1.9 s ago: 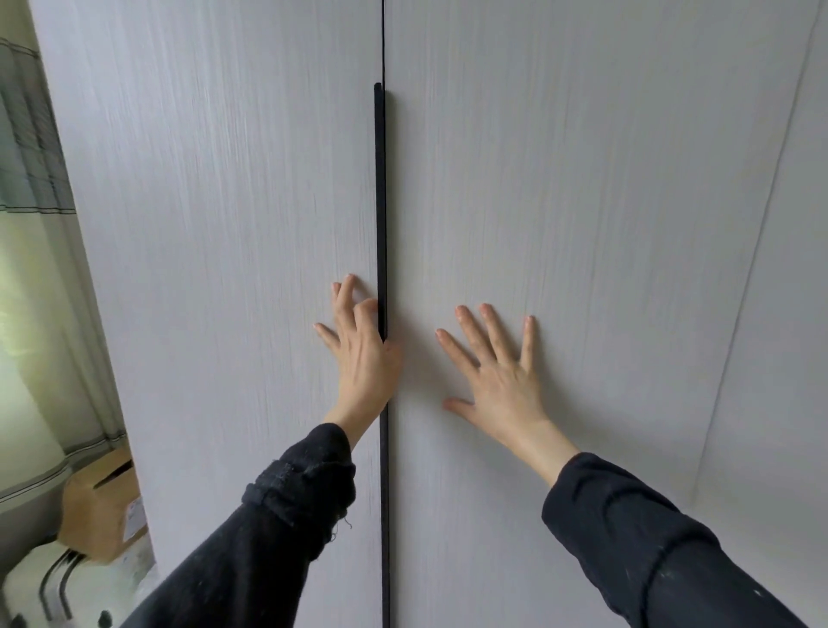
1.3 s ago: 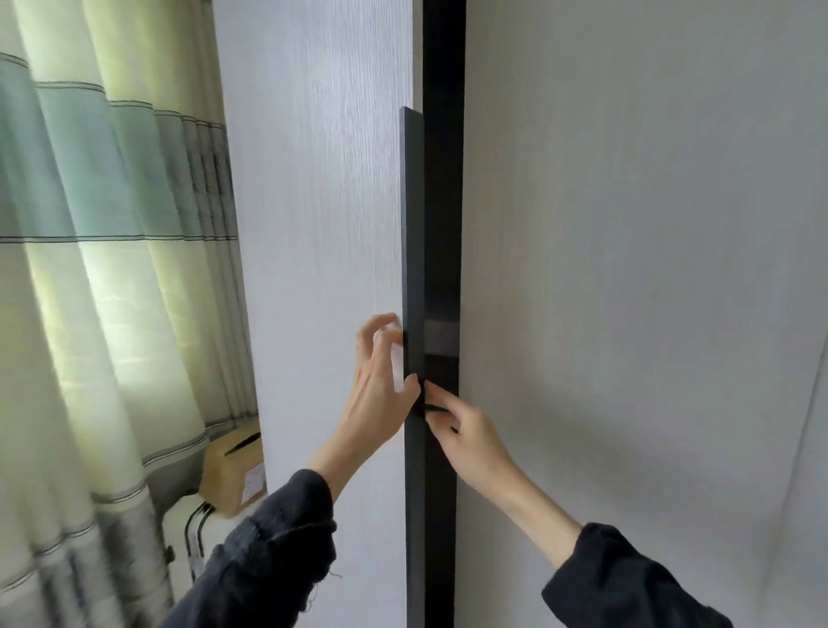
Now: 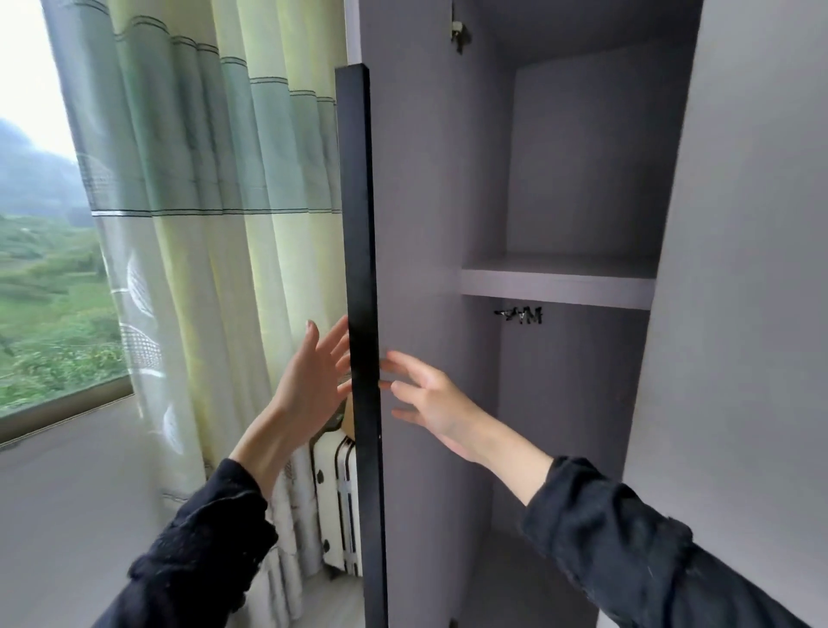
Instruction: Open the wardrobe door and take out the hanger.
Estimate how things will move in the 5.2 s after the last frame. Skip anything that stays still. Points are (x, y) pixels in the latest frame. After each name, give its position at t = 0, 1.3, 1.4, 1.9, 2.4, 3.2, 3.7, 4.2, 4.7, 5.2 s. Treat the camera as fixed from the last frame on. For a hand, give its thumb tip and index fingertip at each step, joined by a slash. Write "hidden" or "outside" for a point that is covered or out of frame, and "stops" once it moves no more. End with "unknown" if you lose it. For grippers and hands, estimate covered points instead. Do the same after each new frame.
wardrobe door with long black handle: (401, 317) (518, 294) stops
plain wardrobe door without handle: (737, 324) (737, 324) (814, 261) (783, 278) outside outside outside stops
pink hanger: hidden hidden hidden hidden hidden (741, 388) (741, 388) (659, 352) (663, 360) (677, 358)
left hand: (318, 319)/(361, 311) (654, 320)/(643, 304) (657, 297)/(647, 286) (651, 291)/(685, 298) (767, 323)/outside outside outside (634, 392)/(635, 383) (639, 393)/(644, 389) (660, 403)/(665, 396)
right hand: (395, 383)/(376, 353) (737, 363)/(748, 319) (734, 355)/(748, 311) (727, 370)/(754, 332) (797, 444)/outside outside outside (754, 433)/(757, 431) (714, 390)/(738, 400) (705, 405)/(698, 397)

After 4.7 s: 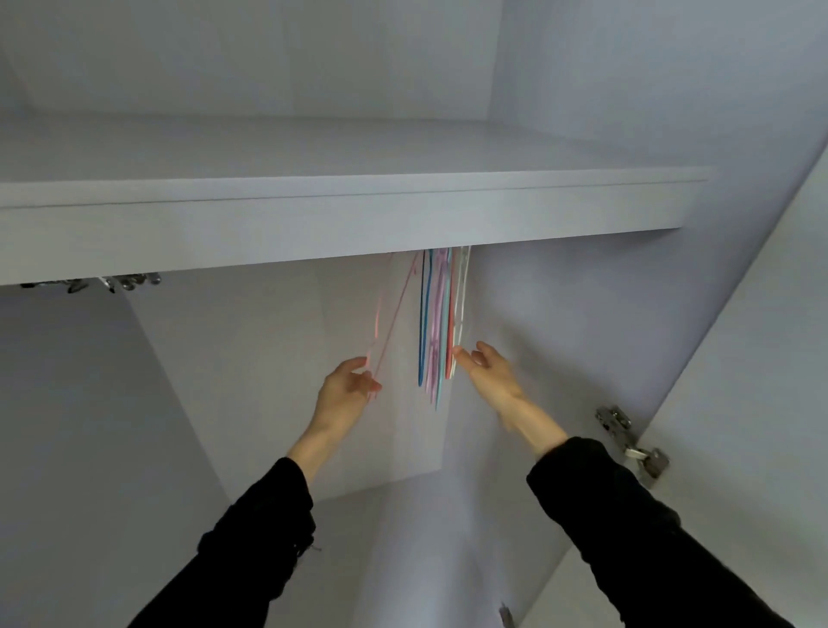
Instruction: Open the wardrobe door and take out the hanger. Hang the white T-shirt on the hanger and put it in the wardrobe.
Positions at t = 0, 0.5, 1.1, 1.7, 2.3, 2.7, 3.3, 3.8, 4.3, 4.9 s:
bunch of colored hangers: (441, 321) (442, 317) (279, 347) (206, 368) hidden hidden hidden hidden hidden hidden
pink hanger: (386, 330) (405, 322) (264, 352) (210, 356) hidden hidden hidden hidden hidden hidden
left hand: (362, 377)/(367, 362) (392, 385)/(396, 367) (274, 418)/(280, 390) (226, 427)/(224, 397) (524, 589)/(540, 561) outside unknown
right hand: (454, 346)/(475, 341) (445, 367)/(433, 351) (312, 405)/(291, 393) (283, 406)/(296, 377) (579, 599)/(566, 555) outside unknown

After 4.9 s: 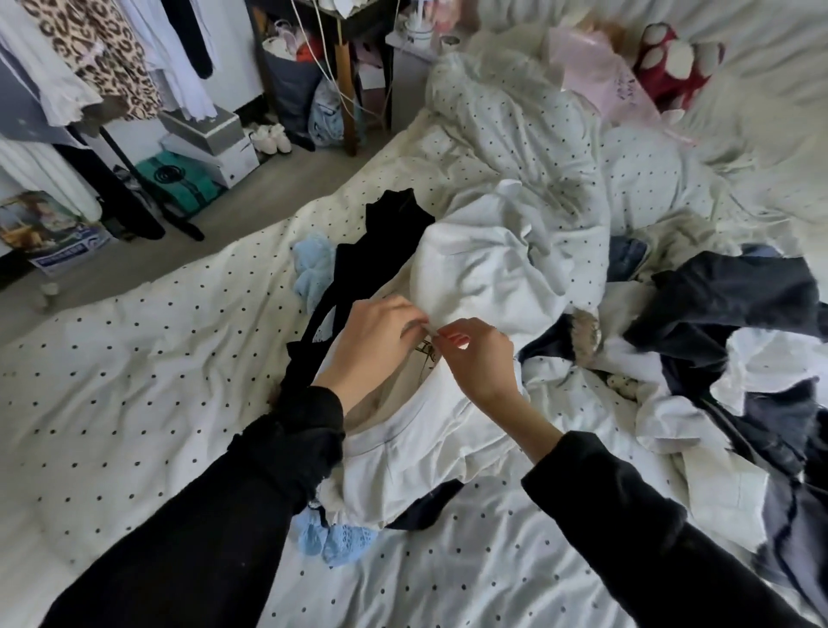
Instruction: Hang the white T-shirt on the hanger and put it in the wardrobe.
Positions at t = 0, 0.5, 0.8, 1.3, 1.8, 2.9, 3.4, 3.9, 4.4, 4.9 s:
white printed T-shirt: (466, 350) (459, 357) (484, 271) (531, 121) (351, 263) hidden hidden hidden hidden hidden
left hand: (423, 323)/(423, 321) (451, 156)/(458, 159) outside unknown
right hand: (434, 330)/(434, 335) (489, 199)/(492, 195) (618, 142)/(607, 174) unknown

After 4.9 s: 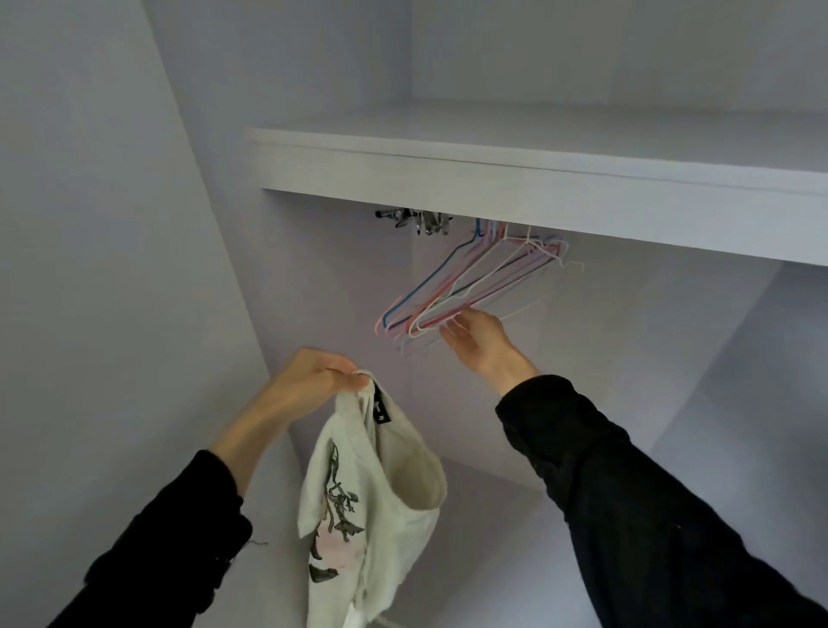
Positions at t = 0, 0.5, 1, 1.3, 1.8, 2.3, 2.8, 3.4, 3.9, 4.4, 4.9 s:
white wire hanger: (489, 285) (495, 290) (544, 308) (595, 343) (651, 486) (630, 459) (611, 395) (527, 427) (525, 393) (556, 434) (554, 449)
white printed T-shirt: (366, 499) (371, 498) (423, 489) (445, 495) (494, 569) (518, 583) (510, 547) (497, 581) (502, 548) (519, 533) (562, 571)
left hand: (364, 377)/(364, 382) (362, 369)/(364, 372) (401, 377)/(406, 378) (428, 382)/(434, 382) (492, 427)/(497, 427) (496, 450)/(501, 447) (511, 442)/(518, 437) (484, 415)/(486, 411) (506, 403)/(505, 400) (421, 381)/(430, 385) (506, 391)/(508, 399)
right hand: (454, 313)/(449, 307) (475, 288)/(469, 288) (556, 308)/(540, 289) (593, 353)/(587, 355) (671, 443)/(649, 462) (692, 447)/(655, 454) (715, 424)/(695, 444) (609, 466)/(588, 479) (611, 444)/(616, 468) (599, 437)/(603, 462) (559, 451)/(567, 470)

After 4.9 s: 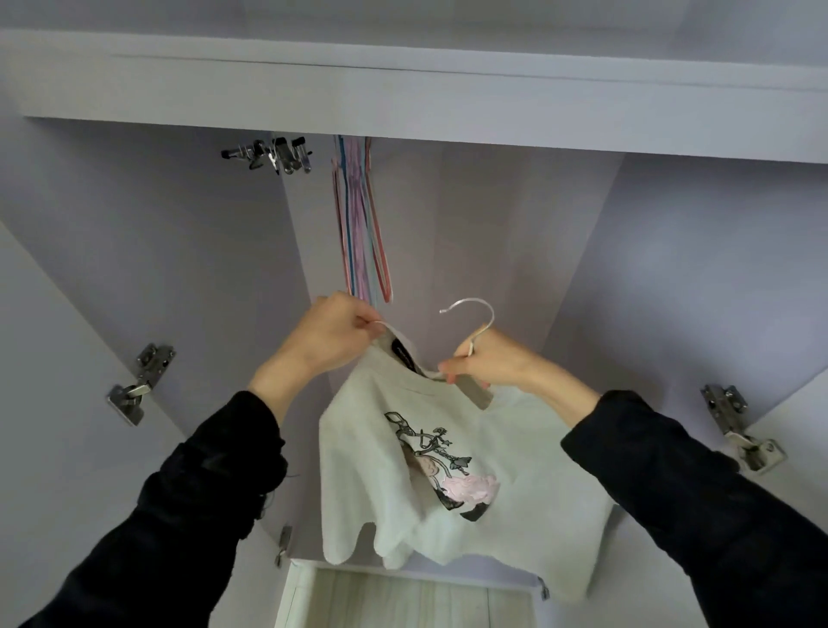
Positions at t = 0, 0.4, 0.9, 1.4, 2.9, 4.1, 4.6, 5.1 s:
white wire hanger: (446, 369) (460, 343) (435, 308) (425, 303) (510, 335) (585, 342) (659, 240) (686, 218)
white printed T-shirt: (446, 466) (425, 460) (400, 439) (419, 435) (468, 460) (532, 471) (610, 388) (617, 337)
left hand: (379, 319)/(383, 327) (411, 360)/(419, 348) (363, 311)/(372, 308) (360, 328)/(364, 326) (414, 360)/(435, 349) (501, 288)/(532, 250) (524, 206)/(606, 117) (502, 204)/(613, 114)
right hand: (436, 365)/(445, 381) (447, 329)/(451, 350) (489, 356)/(513, 369) (519, 339)/(520, 336) (531, 366)/(526, 348) (586, 363)/(578, 363) (647, 275)/(632, 257) (670, 206)/(661, 197)

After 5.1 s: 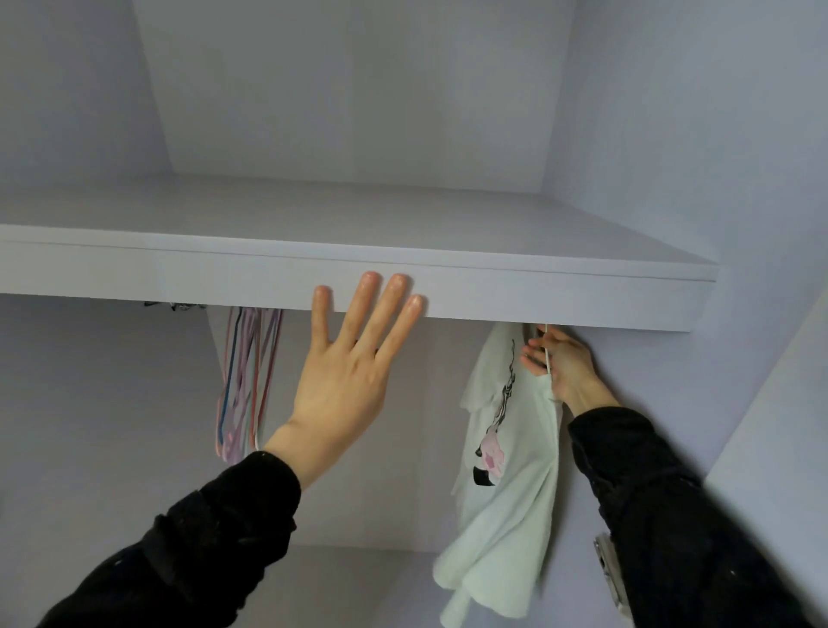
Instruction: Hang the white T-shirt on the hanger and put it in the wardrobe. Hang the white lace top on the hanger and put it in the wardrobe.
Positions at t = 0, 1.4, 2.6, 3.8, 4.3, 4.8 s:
white printed T-shirt: (507, 473) (486, 513) hidden hidden hidden hidden
left hand: (347, 352)/(409, 285) (387, 477)/(413, 422) unknown
right hand: (537, 339)/(532, 329) (529, 478)/(539, 446) unknown

